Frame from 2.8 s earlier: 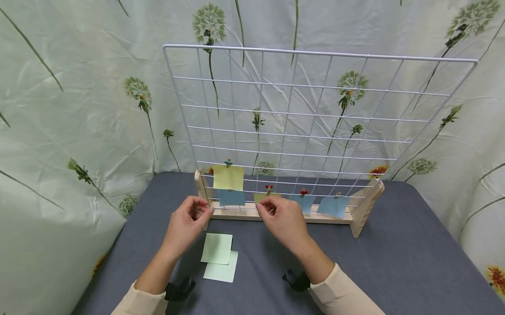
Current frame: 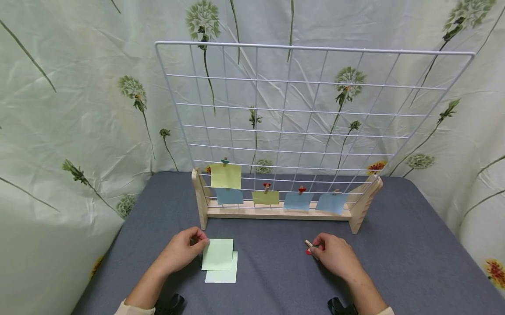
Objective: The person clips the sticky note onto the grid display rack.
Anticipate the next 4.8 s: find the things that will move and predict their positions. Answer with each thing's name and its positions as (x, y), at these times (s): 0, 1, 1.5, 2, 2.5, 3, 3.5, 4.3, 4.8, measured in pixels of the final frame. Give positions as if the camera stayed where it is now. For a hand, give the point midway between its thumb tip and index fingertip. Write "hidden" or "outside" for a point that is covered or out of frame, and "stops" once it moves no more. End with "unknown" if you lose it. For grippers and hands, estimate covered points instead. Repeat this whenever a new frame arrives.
light green sticky note: (218, 254) (221, 257) (224, 258) (230, 253) (237, 244) (238, 241) (240, 236) (243, 229) (245, 223)
small wooden clothespin with dark green ornament: (311, 245) (313, 244) (313, 241) (308, 241) (304, 238) (299, 234) (293, 225) (292, 216) (292, 210)
left hand: (203, 244) (207, 246) (213, 247) (219, 243) (224, 239) (226, 235) (228, 231) (230, 224) (231, 219)
right hand: (311, 251) (313, 247) (313, 240) (310, 240) (305, 236) (299, 233) (294, 227) (293, 217) (294, 211)

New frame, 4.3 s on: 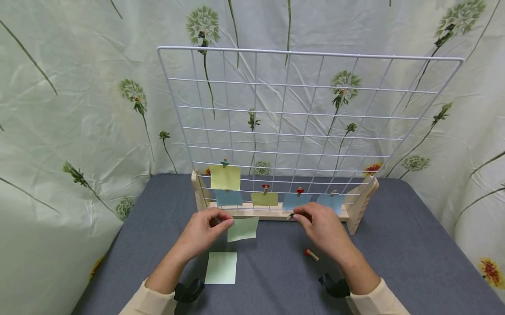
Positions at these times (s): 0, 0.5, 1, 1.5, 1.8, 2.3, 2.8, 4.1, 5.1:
light green sticky note: (242, 229) (244, 224) (247, 217) (252, 207) (253, 203) (258, 195) (260, 188) (263, 180) (263, 179)
small wooden clothespin with dark green ornament: (291, 216) (291, 211) (290, 203) (286, 194) (283, 190) (281, 182) (276, 174) (266, 168) (264, 166)
left hand: (230, 225) (231, 220) (234, 212) (240, 203) (241, 198) (244, 190) (248, 184) (251, 172) (251, 171)
right hand: (292, 217) (292, 211) (292, 204) (287, 194) (285, 191) (284, 182) (277, 174) (267, 167) (264, 167)

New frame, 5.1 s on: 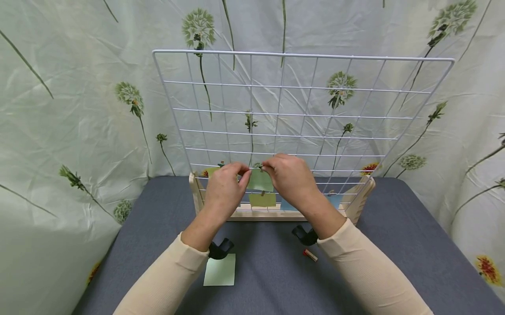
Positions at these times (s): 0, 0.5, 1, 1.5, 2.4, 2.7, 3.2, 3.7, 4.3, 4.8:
left hand: (248, 172) (245, 174) (246, 180) (248, 190) (241, 211) (237, 217) (229, 231) (218, 248) (209, 258) (205, 265)
right hand: (260, 168) (262, 165) (267, 173) (274, 187) (286, 216) (292, 224) (306, 241) (307, 253) (307, 256) (307, 261)

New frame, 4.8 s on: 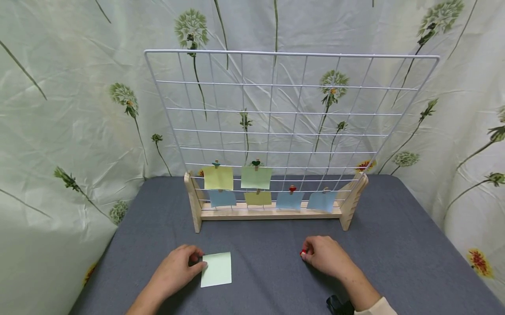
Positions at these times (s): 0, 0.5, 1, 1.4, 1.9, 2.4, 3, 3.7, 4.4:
light green sticky note: (216, 270) (220, 273) (226, 272) (227, 272) (228, 272) (234, 266) (243, 257) (254, 242) (269, 223)
small wooden clothespin with red ornament: (304, 252) (303, 254) (303, 253) (305, 253) (307, 254) (310, 244) (316, 233) (319, 224) (318, 209)
left hand: (201, 264) (203, 264) (207, 265) (210, 263) (211, 263) (216, 258) (224, 249) (235, 235) (249, 216)
right hand: (302, 258) (300, 258) (299, 258) (303, 260) (304, 260) (306, 249) (313, 237) (316, 226) (318, 209)

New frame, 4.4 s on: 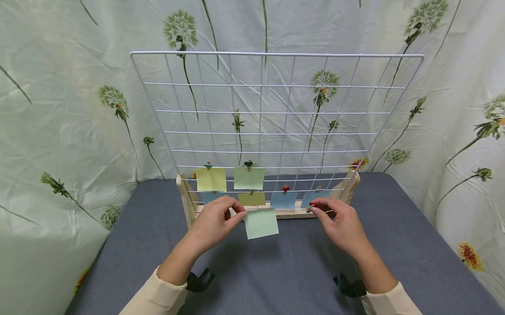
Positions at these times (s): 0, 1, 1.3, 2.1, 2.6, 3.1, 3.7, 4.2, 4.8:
light green sticky note: (261, 223) (276, 201) (280, 196) (285, 188) (288, 184) stops
small wooden clothespin with red ornament: (310, 208) (307, 188) (307, 183) (306, 169) (306, 167) (300, 167) (296, 167) (292, 167) (291, 167)
left hand: (242, 217) (259, 196) (263, 190) (270, 183) (273, 179) (274, 176) stops
right hand: (311, 209) (309, 189) (308, 183) (308, 169) (308, 166) (301, 167) (296, 168) (292, 168) (289, 168)

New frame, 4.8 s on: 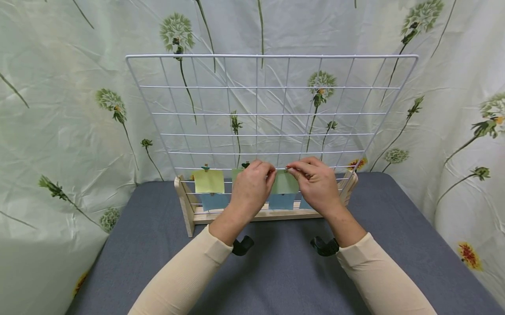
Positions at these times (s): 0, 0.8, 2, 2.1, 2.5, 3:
left hand: (273, 173) (271, 174) (261, 188) (258, 191) (252, 198) (246, 205)
right hand: (286, 169) (284, 168) (295, 174) (296, 177) (296, 188) (298, 197)

